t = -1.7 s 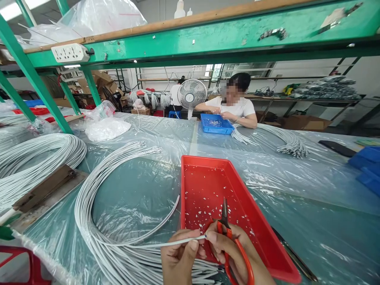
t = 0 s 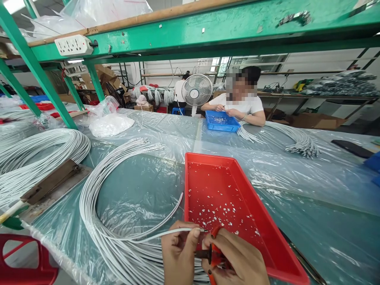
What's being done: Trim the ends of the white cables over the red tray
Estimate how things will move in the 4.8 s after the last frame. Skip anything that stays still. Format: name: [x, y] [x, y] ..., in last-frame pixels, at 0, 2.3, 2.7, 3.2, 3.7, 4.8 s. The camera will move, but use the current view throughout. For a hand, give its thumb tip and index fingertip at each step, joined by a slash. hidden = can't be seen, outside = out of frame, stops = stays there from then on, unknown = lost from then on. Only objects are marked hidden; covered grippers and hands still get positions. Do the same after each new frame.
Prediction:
orange-handled scissors: [213, 253] hidden [240, 230] [226, 230] [230, 241] [223, 243]
white cable: [164, 222] [169, 224] [185, 239] [189, 240] [183, 220] [183, 220]
left hand: [199, 226]/[201, 230] [172, 217]/[181, 202] [186, 239]/[192, 236] [187, 242]/[191, 238] [205, 236]/[210, 234] [202, 231]/[210, 249]

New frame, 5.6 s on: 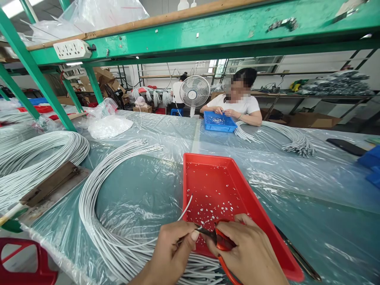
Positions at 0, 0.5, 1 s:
white cable: [189, 233] [195, 228] [193, 230]
left hand: [197, 232]/[207, 248] [192, 234]/[201, 231] [197, 230]/[202, 232]
right hand: [212, 233]/[229, 250] [212, 233]/[229, 256] [202, 232]/[207, 238]

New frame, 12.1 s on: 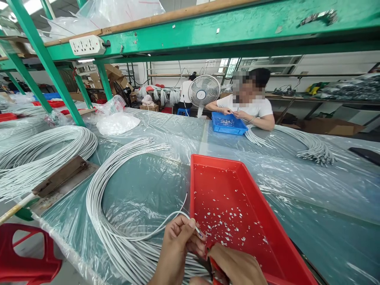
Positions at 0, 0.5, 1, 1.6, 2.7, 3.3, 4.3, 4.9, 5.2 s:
orange-handled scissors: hidden [232, 250] [237, 249] [240, 248] [235, 224] [237, 246] [235, 247] [248, 219] [246, 249]
white cable: [166, 220] [172, 225] [173, 228] [163, 231] [161, 233] [160, 233] [161, 233] [159, 245] [160, 245]
left hand: [195, 217]/[196, 232] [204, 222]/[207, 232] [201, 226]/[210, 230] [203, 239]/[210, 231] [213, 231]/[212, 239] [213, 234]/[210, 239] [210, 238]/[213, 244] [203, 242]/[212, 240] [208, 242]/[214, 244]

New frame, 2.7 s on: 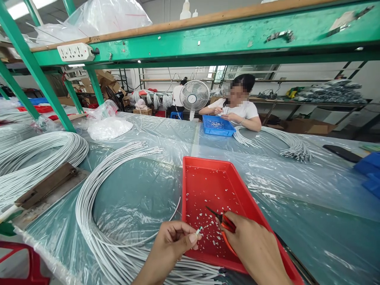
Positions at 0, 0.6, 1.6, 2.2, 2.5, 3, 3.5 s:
orange-handled scissors: [224, 223] [223, 244] [222, 246] [235, 218] [231, 247] [226, 246] [224, 249]
white cable: [151, 237] [150, 237] [152, 237] [149, 250] stops
left hand: [201, 232]/[200, 240] [201, 234]/[199, 240] [199, 239]/[202, 244] [192, 243]/[200, 241] [197, 243]/[202, 244] [201, 239]/[203, 249] [201, 241]/[201, 246]
right hand: [226, 224]/[225, 227] [199, 237]/[199, 233] [210, 233]/[208, 235] [232, 219]/[232, 221] [209, 238]/[204, 237] [202, 240]/[203, 248] [204, 238]/[204, 249]

